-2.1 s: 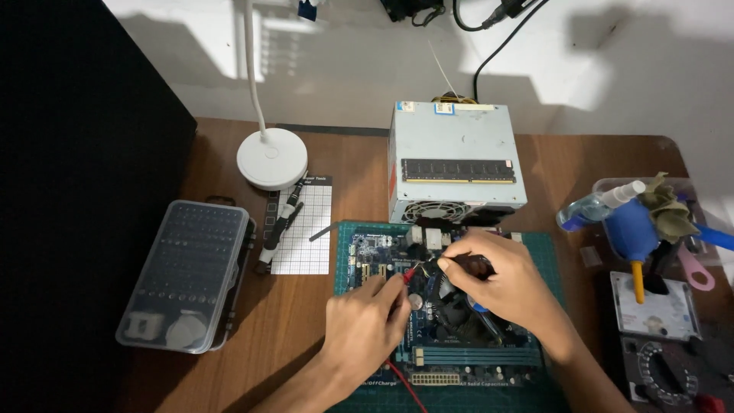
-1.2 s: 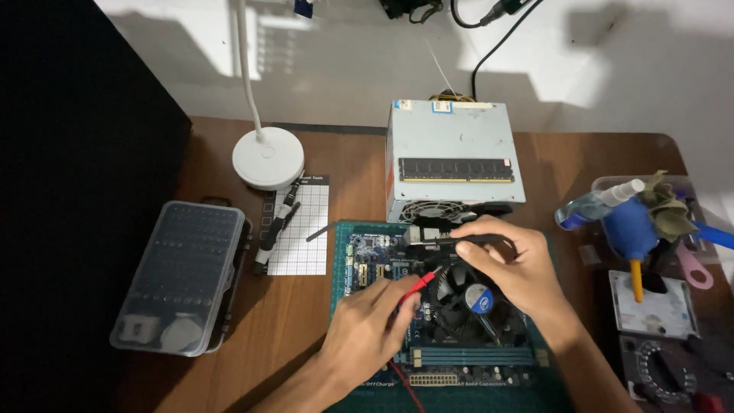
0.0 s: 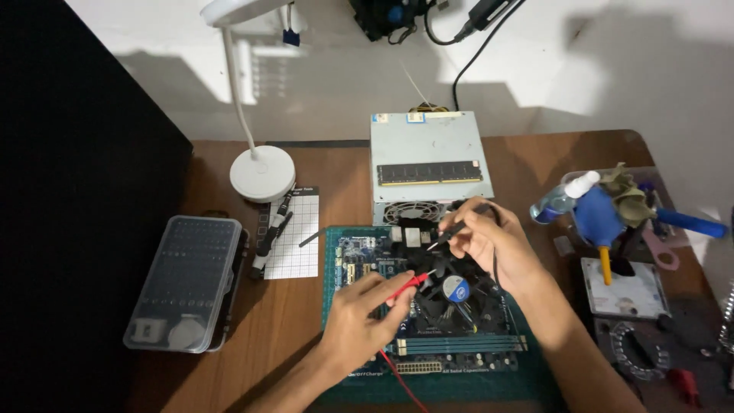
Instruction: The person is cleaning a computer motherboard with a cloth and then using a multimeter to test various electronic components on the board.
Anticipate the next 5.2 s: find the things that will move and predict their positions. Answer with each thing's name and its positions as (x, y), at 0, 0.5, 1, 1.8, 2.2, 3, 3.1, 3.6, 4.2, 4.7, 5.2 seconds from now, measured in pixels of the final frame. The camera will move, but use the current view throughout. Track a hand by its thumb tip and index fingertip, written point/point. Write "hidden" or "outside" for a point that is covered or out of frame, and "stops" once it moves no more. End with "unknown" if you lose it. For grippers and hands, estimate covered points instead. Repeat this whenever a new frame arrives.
red multimeter probe: (407, 286) (432, 303) (433, 310) (434, 316) (435, 316) (435, 317) (437, 318) (442, 325) (441, 324) (390, 280) (338, 275)
black multimeter probe: (454, 229) (478, 248) (459, 263) (465, 262) (459, 266) (456, 269) (457, 267) (463, 269) (458, 270) (438, 244) (428, 244)
left hand: (411, 296)/(414, 275) (421, 310)/(436, 292) (418, 310)/(439, 299) (419, 314)/(438, 308) (421, 314)/(440, 307) (421, 316)/(438, 308) (422, 317)/(440, 309) (430, 324)/(446, 316) (428, 324)/(444, 316) (394, 283)/(404, 265) (346, 283)/(347, 262)
right hand: (462, 217)/(458, 225) (473, 218)/(474, 227) (454, 239)/(455, 247) (462, 235)/(459, 243) (453, 240)/(455, 247) (451, 243)/(453, 250) (451, 241)/(452, 248) (455, 242)/(457, 248) (448, 249)/(454, 255) (436, 248)/(440, 230) (409, 244)/(403, 235)

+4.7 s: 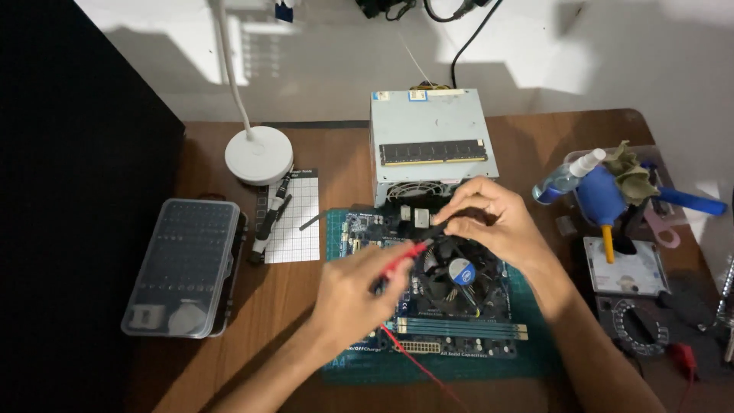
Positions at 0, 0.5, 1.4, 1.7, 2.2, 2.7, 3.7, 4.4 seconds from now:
red multimeter probe: (399, 262) (344, 258) (348, 270) (352, 277) (352, 284) stops
black multimeter probe: (447, 225) (437, 224) (399, 234) (404, 267) (403, 271) (401, 268) stops
left hand: (403, 265)/(413, 246) (352, 266)/(352, 245) (350, 275)/(351, 265) (351, 284)/(350, 287) (353, 289)/(348, 302) (352, 287)/(347, 304) (347, 289)/(335, 314) (350, 290)/(337, 311)
right hand: (445, 229)/(449, 210) (417, 225)/(411, 216) (390, 242)/(377, 224) (390, 265)/(386, 263) (388, 266)/(390, 268) (388, 265)/(388, 264) (386, 267)/(379, 264) (384, 271)/(376, 263)

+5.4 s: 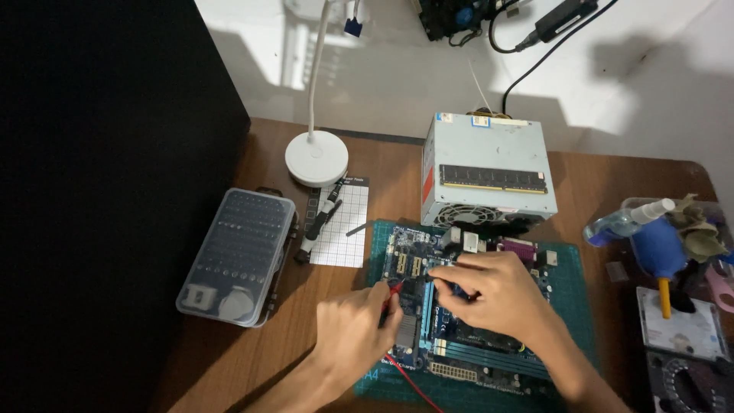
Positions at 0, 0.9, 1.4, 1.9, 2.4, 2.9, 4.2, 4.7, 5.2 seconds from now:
red multimeter probe: (391, 296) (393, 290) (394, 290) (394, 289) (388, 283) (388, 283) (389, 276) (396, 270) (411, 253)
black multimeter probe: (447, 283) (444, 283) (441, 283) (442, 283) (444, 274) (440, 275) (440, 269) (473, 254) (467, 255)
left hand: (395, 295)/(383, 309) (393, 296)/(382, 307) (393, 295)/(383, 307) (395, 294)/(384, 308) (390, 286)/(379, 302) (390, 286)/(380, 301) (390, 279)/(380, 293) (401, 274)/(391, 277) (411, 250)/(401, 266)
right hand: (439, 280)/(430, 277) (437, 283)/(427, 277) (435, 283)/(425, 278) (433, 284)/(423, 277) (437, 275)/(430, 269) (434, 280)/(424, 267) (433, 279)/(422, 262) (460, 250)/(455, 236) (459, 252)/(455, 248)

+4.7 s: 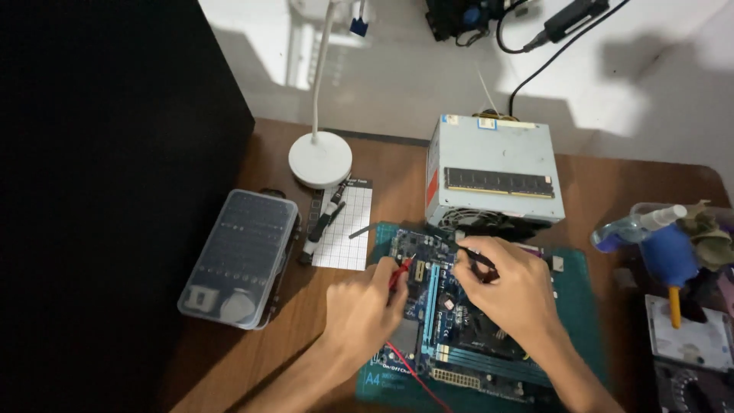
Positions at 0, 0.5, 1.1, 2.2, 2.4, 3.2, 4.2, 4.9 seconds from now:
red multimeter probe: (399, 273) (414, 256) (410, 258) (415, 253) (415, 254) (409, 254) stops
black multimeter probe: (477, 258) (471, 259) (462, 260) (464, 257) (464, 259) (460, 261) (455, 258) (452, 259)
left hand: (403, 277)/(393, 279) (414, 253)/(404, 269) (413, 259)/(408, 266) (413, 256)/(407, 263) (413, 258)/(406, 264) (401, 254)/(398, 261) stops
right hand: (464, 254)/(459, 240) (463, 256)/(459, 252) (455, 256)/(449, 254) (451, 258)/(445, 244) (451, 260)/(444, 244) (454, 265)/(443, 250) (451, 265)/(440, 242) (452, 266)/(438, 246)

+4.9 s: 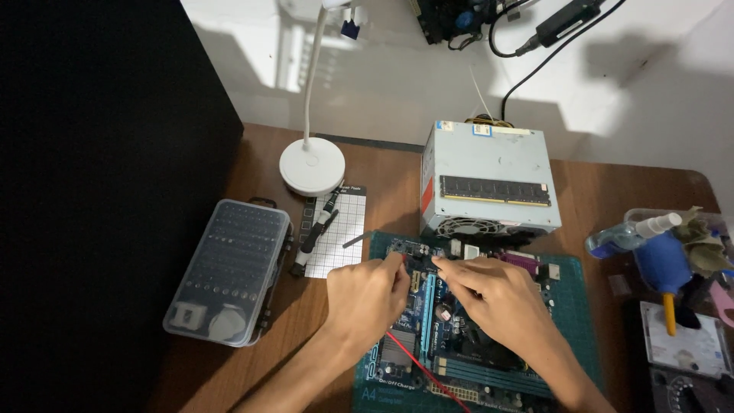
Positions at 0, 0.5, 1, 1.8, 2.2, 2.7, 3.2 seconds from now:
red multimeter probe: (403, 267) (416, 282) (415, 284) (413, 283) (411, 283) (400, 292) (392, 304)
black multimeter probe: (450, 272) (484, 267) (476, 278) (471, 278) (469, 279) (469, 287) (453, 299)
left hand: (395, 266)/(396, 274) (419, 278)/(418, 287) (416, 284)/(402, 303) (409, 284)/(399, 298) (407, 291)/(403, 295) (399, 291)/(387, 304) (393, 302)/(380, 316)
right hand: (449, 280)/(434, 259) (484, 263)/(475, 260) (474, 267)/(465, 275) (465, 271)/(454, 271) (461, 271)/(450, 277) (467, 279)/(459, 287) (450, 293)/(442, 297)

